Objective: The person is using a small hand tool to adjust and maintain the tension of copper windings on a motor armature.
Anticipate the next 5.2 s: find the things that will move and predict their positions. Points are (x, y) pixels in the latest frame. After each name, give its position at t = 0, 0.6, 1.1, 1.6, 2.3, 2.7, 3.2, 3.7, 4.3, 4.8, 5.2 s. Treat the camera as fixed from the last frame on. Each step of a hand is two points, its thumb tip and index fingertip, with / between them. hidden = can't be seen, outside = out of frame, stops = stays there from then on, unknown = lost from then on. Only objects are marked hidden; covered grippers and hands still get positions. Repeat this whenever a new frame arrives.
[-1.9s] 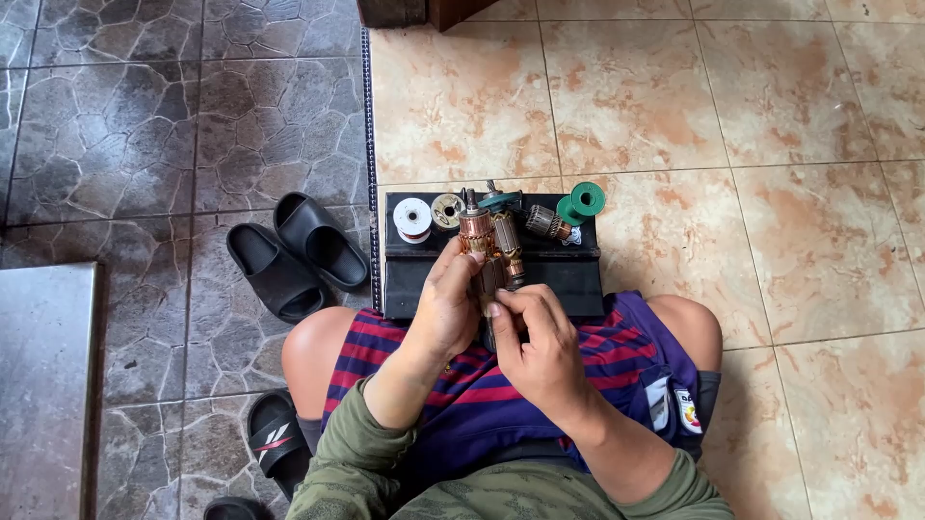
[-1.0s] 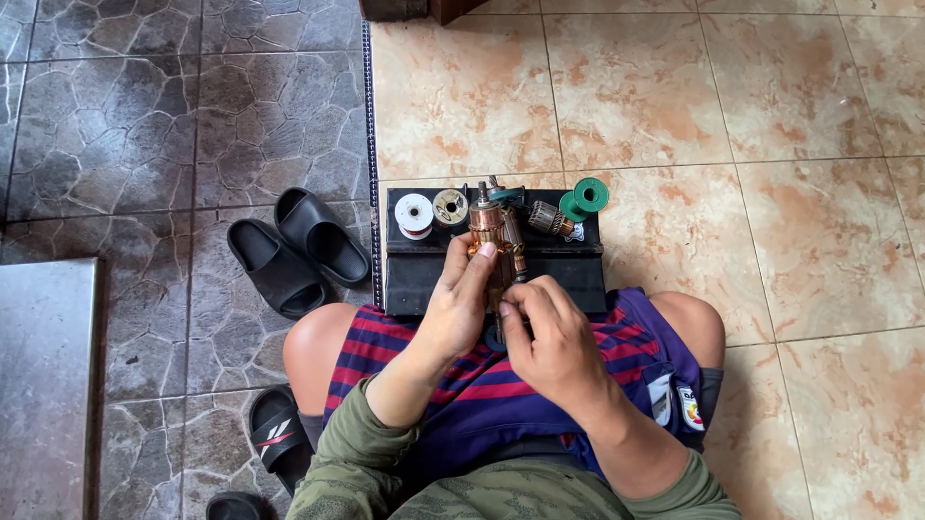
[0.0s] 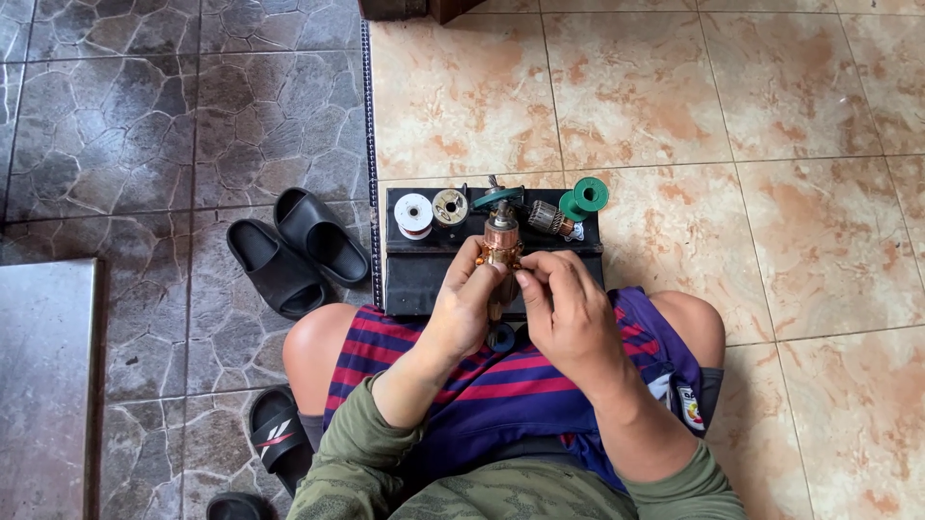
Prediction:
copper-wound motor armature with bare shaft: (500, 273) (484, 260) (496, 266) (508, 273) (487, 264) (486, 261) (504, 270) (505, 273) (484, 266) (489, 262) (505, 271)
left hand: (499, 264)/(512, 249) (483, 248)/(493, 235) (503, 255)/(509, 246) (515, 260)/(524, 258) (486, 252)/(498, 238) (487, 249)/(496, 238) (507, 256)/(516, 254) (517, 264)/(524, 257) (485, 247)/(496, 238) (490, 251)/(498, 242) (517, 259)/(517, 251)
right hand: (517, 274)/(523, 262) (503, 307)/(501, 303) (509, 297)/(504, 295) (525, 266)/(528, 264) (508, 292)/(506, 291) (498, 305)/(498, 310) (520, 282)/(518, 281) (528, 262)/(537, 270) (505, 296)/(502, 290) (496, 310)/(495, 316) (519, 295)/(512, 294)

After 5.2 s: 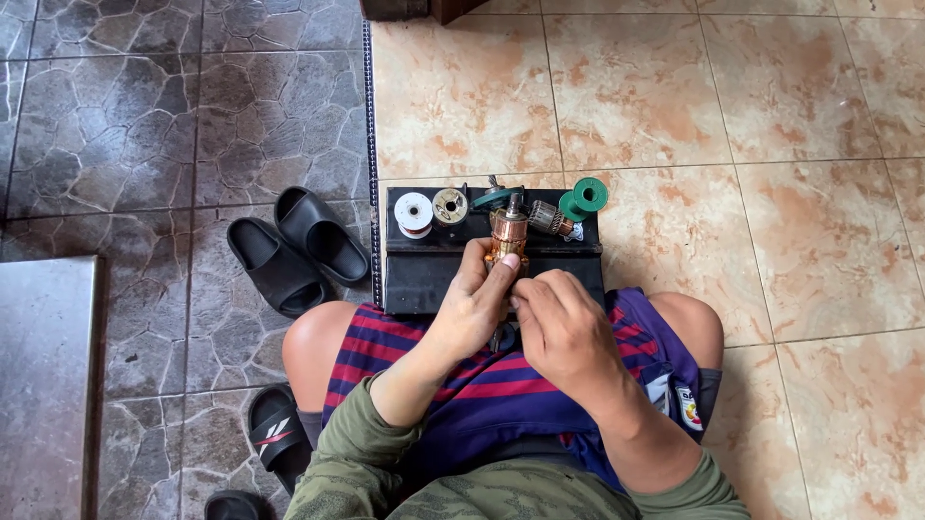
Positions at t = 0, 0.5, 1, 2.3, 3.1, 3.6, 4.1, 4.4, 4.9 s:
left hand: (517, 256)/(517, 248) (515, 258)/(521, 256) (515, 263)/(524, 256) (482, 245)/(496, 234) (503, 258)/(510, 245) (507, 269)/(518, 256) (510, 270)/(520, 254) (490, 262)/(504, 245) (485, 249)/(497, 233)
right hand: (518, 292)/(511, 290) (529, 270)/(529, 267) (526, 264)/(530, 264) (500, 301)/(506, 302) (516, 295)/(511, 293) (522, 279)/(523, 272) (526, 266)/(533, 262) (509, 285)/(512, 278) (503, 299)/(503, 294)

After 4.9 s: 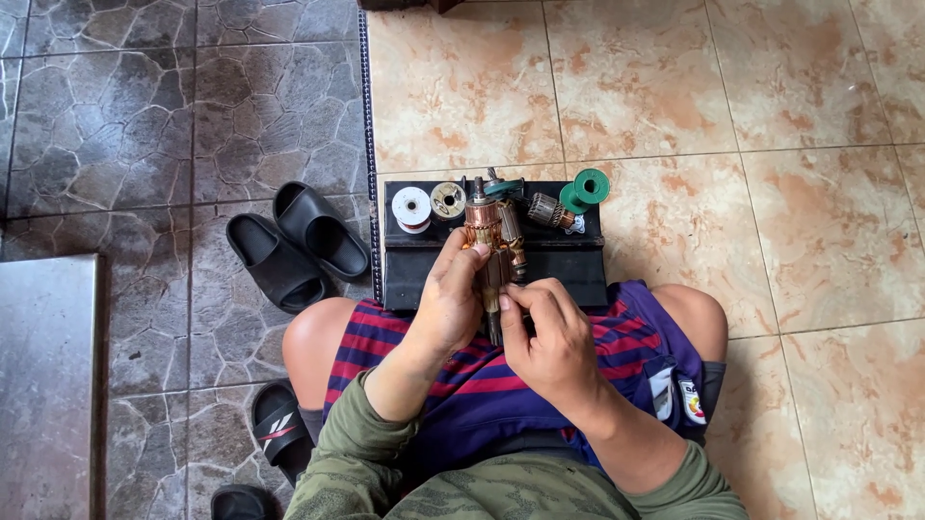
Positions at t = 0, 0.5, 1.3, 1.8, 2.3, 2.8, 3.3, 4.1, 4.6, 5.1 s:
copper-wound motor armature with bare shaft: (487, 264) (489, 262) (509, 269) (506, 272) (498, 269) (488, 263) (498, 261) (507, 270) (505, 271) (488, 262)
left hand: (484, 245)/(497, 228) (484, 243)/(497, 226) (510, 268)/(524, 247) (504, 266)/(520, 244) (498, 255)/(508, 241) (488, 244)/(495, 229) (493, 252)/(499, 230) (515, 270)/(525, 253) (514, 265)/(517, 250) (485, 243)/(496, 234)
right hand: (502, 296)/(503, 290) (500, 300)/(502, 304) (529, 270)/(530, 269) (524, 260)/(539, 261) (517, 281)/(522, 270) (509, 300)/(510, 291) (495, 302)/(500, 301) (523, 266)/(523, 263) (532, 268)/(534, 264) (506, 294)/(503, 288)

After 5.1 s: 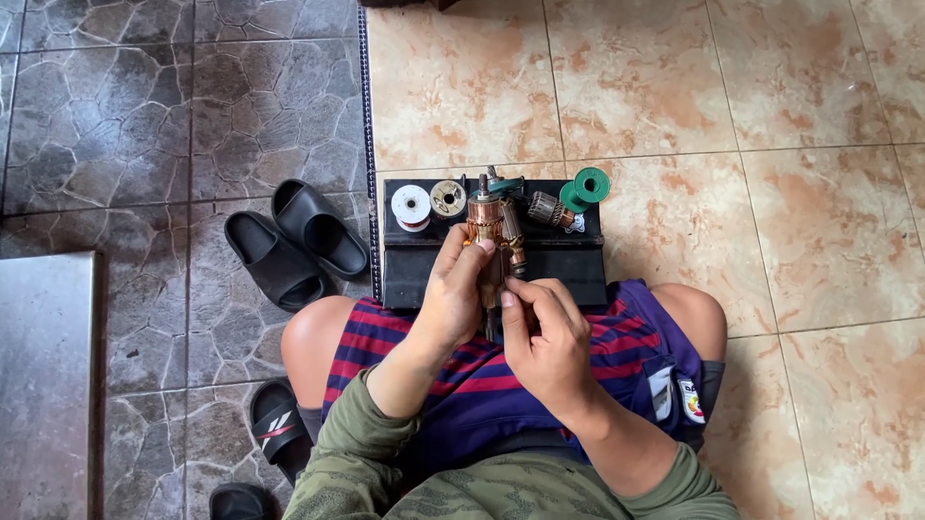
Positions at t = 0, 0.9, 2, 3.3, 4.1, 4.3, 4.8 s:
copper-wound motor armature with bare shaft: (488, 260) (506, 261) (506, 260) (525, 267) (484, 238) (488, 241) (503, 251)
left hand: (485, 241)/(496, 232) (498, 253)/(509, 234) (492, 247)/(506, 231) (514, 270)/(530, 234) (462, 231)/(484, 206) (468, 234)/(489, 211) (503, 256)/(500, 227)
right hand: (506, 292)/(503, 286) (527, 287)/(520, 283) (514, 299)/(507, 295) (553, 253)/(550, 255) (509, 297)/(501, 291) (524, 297)/(511, 292) (518, 302)/(503, 301)

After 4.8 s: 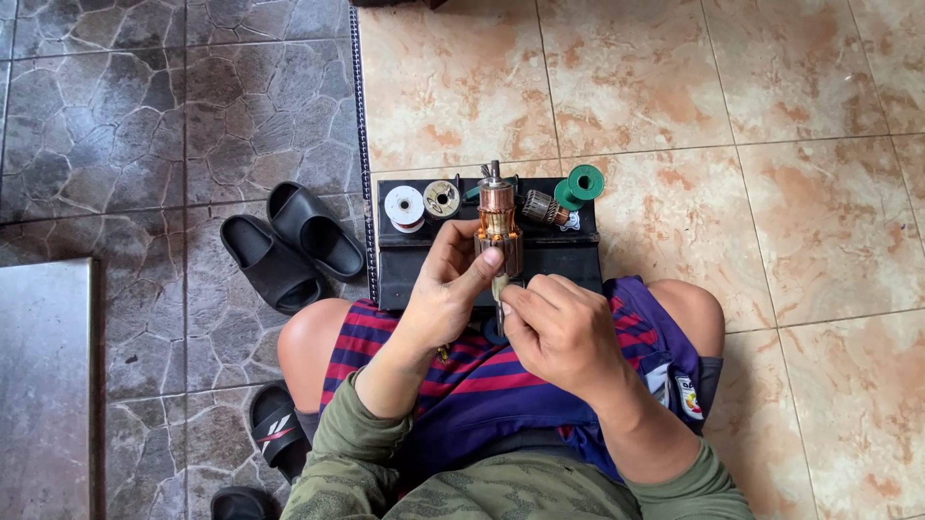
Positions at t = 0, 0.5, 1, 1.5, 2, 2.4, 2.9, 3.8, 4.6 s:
copper-wound motor armature with bare shaft: (499, 248) (521, 263) (520, 266) (523, 263) (523, 289) (529, 312) (524, 319) (505, 303) (539, 328)
left hand: (498, 253)/(495, 224) (514, 266)/(525, 247) (515, 272)/(528, 235) (516, 275)/(524, 226) (503, 295)/(518, 245) (497, 315)/(516, 271) (497, 319)/(518, 274) (504, 316)/(500, 267) (549, 352)/(542, 297)
right hand: (512, 298)/(498, 298) (544, 274)/(529, 268) (544, 254)/(543, 252) (554, 252)/(550, 261) (541, 313)/(539, 313) (530, 354)/(533, 346) (525, 363)/(524, 357) (525, 351)/(524, 350) (566, 313)/(568, 312)

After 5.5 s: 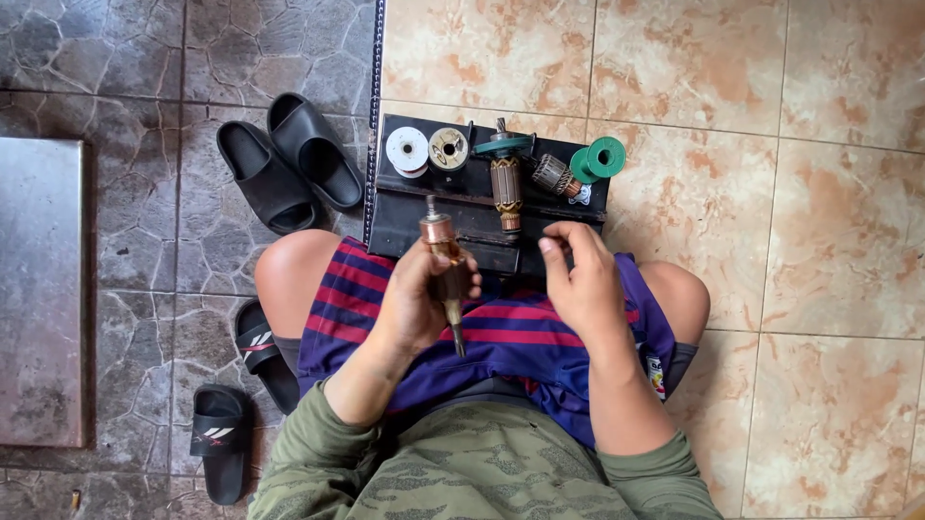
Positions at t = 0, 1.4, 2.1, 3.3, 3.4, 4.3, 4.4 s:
copper-wound motor armature with bare shaft: (448, 274) (405, 323) (412, 330) (399, 383) (405, 382) (465, 376) (466, 373)
motor armature with green end plate: (506, 182) (499, 228) stops
dark blue wire spool: (476, 333) (476, 333) (476, 333) (466, 324) (471, 331) (551, 446) (510, 436)
left hand: (447, 256)/(454, 243) (402, 310)/(414, 296) (412, 318)/(422, 302) (405, 360)/(405, 355) (403, 361)/(415, 347) (452, 349)/(484, 359) (452, 345)/(483, 355)
right hand: (544, 240)/(546, 233) (505, 278)/(516, 267) (459, 353)/(447, 339) (462, 348)/(457, 341) (470, 353)/(466, 352) (554, 452)/(560, 413) (527, 426)/(517, 414)

